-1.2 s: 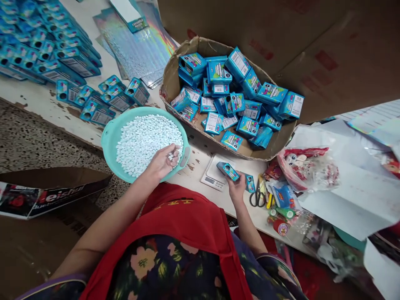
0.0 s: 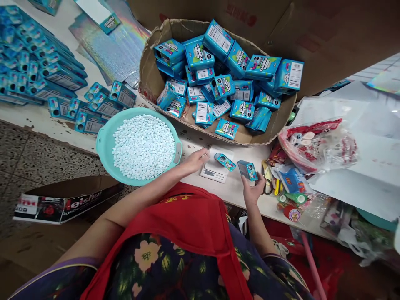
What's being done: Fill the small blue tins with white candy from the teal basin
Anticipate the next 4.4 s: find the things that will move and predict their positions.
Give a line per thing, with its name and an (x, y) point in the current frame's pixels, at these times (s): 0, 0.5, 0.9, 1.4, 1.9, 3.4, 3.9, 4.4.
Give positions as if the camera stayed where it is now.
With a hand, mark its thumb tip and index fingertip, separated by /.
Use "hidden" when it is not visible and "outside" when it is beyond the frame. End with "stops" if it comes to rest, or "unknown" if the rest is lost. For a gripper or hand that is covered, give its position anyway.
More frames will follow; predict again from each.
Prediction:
small blue tin: (225, 162) (225, 163) (195, 143) (139, 134) (93, 126) (85, 130) stops
small blue tin: (248, 171) (248, 172) (237, 167) (229, 163) (229, 163) (55, 128) (44, 126) (44, 126)
small blue tin: hidden hidden hidden hidden hidden (223, 80) (221, 96) (197, 113)
left hand: (209, 157)/(209, 158) (221, 164)/(222, 160) (188, 151)/(188, 149) unknown
right hand: (244, 175)/(257, 172) (245, 173)/(253, 170) (234, 171)/(241, 165) (249, 173)/(255, 165) (249, 175)/(248, 171) (216, 79)/(225, 65) (218, 110)/(221, 80) (194, 112)/(205, 98)

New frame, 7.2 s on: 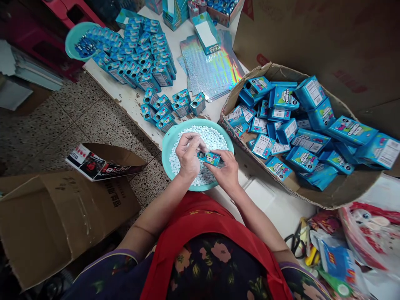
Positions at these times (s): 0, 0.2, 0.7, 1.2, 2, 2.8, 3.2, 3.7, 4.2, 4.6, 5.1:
small blue tin: (209, 157) (219, 160) (227, 161) (208, 165) (207, 164) (231, 174) (267, 198) (267, 200) (267, 200) (266, 196) (223, 165)
left hand: (197, 136)/(198, 139) (193, 132)/(196, 135) (209, 150)/(206, 152) (192, 139)/(192, 146) (192, 135)/(193, 144) (195, 135)/(193, 140) (211, 150)/(206, 150) (199, 138)/(199, 140) (194, 137)/(196, 141) (201, 151)/(201, 149) (216, 158)/(213, 159)
right hand: (206, 162)/(210, 153) (214, 166)/(220, 155) (222, 165)/(230, 156) (205, 168)/(208, 159) (202, 166)/(205, 157) (229, 181)/(237, 169) (264, 200)/(273, 197) (284, 213)/(292, 209) (282, 213)/(284, 206) (262, 198)/(271, 195) (220, 168)/(224, 161)

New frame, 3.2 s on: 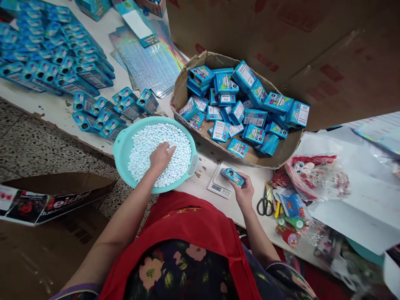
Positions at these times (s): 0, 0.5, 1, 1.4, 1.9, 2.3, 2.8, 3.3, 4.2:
small blue tin: (233, 177) (233, 178) (233, 178) (231, 175) (183, 158) (179, 157) (172, 141) (158, 98) (152, 104)
left hand: (173, 147)/(169, 149) (151, 137)/(152, 140) (145, 138)/(150, 142) (161, 150)/(161, 149) (170, 153)/(169, 155) (168, 154)/(166, 153) (148, 146)/(152, 146) (167, 154)/(157, 150) (152, 147)/(154, 150)
right hand: (230, 179)/(237, 174) (248, 185)/(254, 179) (246, 185)/(248, 178) (228, 178)/(235, 172) (180, 162)/(182, 154) (176, 161)/(178, 153) (167, 145)/(173, 135) (157, 101)/(161, 92) (241, 86)/(245, 79)

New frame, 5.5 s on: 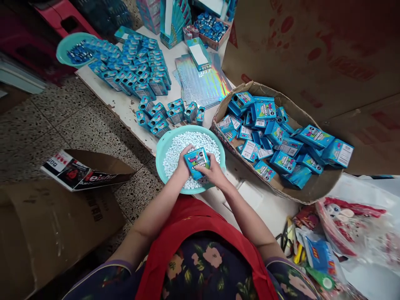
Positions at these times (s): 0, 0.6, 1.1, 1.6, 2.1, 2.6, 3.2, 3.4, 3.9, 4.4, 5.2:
small blue tin: (197, 163) (210, 157) (203, 164) (205, 163) (204, 161) (209, 160) (220, 162) (216, 163) (206, 166) (206, 164) (204, 161)
left hand: (191, 144)/(193, 150) (189, 140)/(189, 145) (187, 139)/(186, 142) (190, 138)/(190, 144) (190, 135)/(194, 143) (185, 132)/(190, 140) (200, 152)/(198, 153) (194, 146)/(192, 150) (193, 142)/(190, 139) (194, 138)/(190, 141) (190, 134)/(193, 144)
right hand: (196, 166)/(203, 152) (207, 164)/(209, 155) (203, 168)/(202, 159) (202, 167)/(203, 159) (203, 165)/(203, 158) (208, 167)/(213, 156) (219, 168)/(225, 160) (216, 169)/(220, 160) (207, 171)/(206, 162) (205, 169)/(203, 161) (207, 167)/(205, 158)

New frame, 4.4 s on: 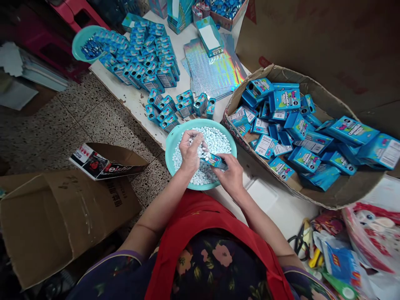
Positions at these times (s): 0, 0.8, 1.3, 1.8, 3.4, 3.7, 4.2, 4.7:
small blue tin: (216, 161) (214, 157) (215, 160) (219, 162) (272, 200) stops
small blue tin: hidden hidden hidden hidden (305, 153) (296, 156) (221, 176) (223, 163)
left hand: (203, 133)/(199, 136) (199, 129)/(203, 139) (197, 128)/(201, 142) (190, 128)/(196, 140) (198, 132)/(203, 137) (199, 136)/(200, 140) stops
right hand: (215, 166)/(213, 157) (218, 163)/(215, 154) (216, 165)/(218, 156) (219, 170)/(224, 160) (294, 150)/(309, 151) (294, 153)/(308, 144) (232, 172)/(228, 164) (225, 178)/(229, 158)

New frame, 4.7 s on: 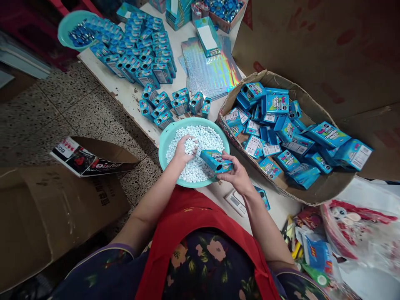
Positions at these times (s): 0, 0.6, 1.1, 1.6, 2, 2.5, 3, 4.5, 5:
small blue tin: (216, 162) (209, 159) (208, 158) (209, 156) (208, 157) (209, 158) (214, 160) (209, 158) (208, 160)
handful of white candy: (190, 146) (195, 146) (197, 148) (199, 149) (200, 152) hidden hidden hidden hidden
left hand: (190, 135)/(192, 138) (193, 130)/(195, 135) (200, 133)/(195, 132) (201, 130)/(195, 134) (201, 130)/(199, 140) (196, 128)/(198, 143) (190, 126)/(196, 131) (195, 132)/(193, 137) (200, 134)/(198, 139)
right hand: (217, 176)/(222, 158) (203, 164)/(210, 156) (201, 161)/(207, 155) (204, 159)/(210, 153) (205, 161)/(209, 154) (207, 160)/(210, 153) (211, 164)/(218, 155) (206, 160)/(210, 154) (205, 160)/(208, 154)

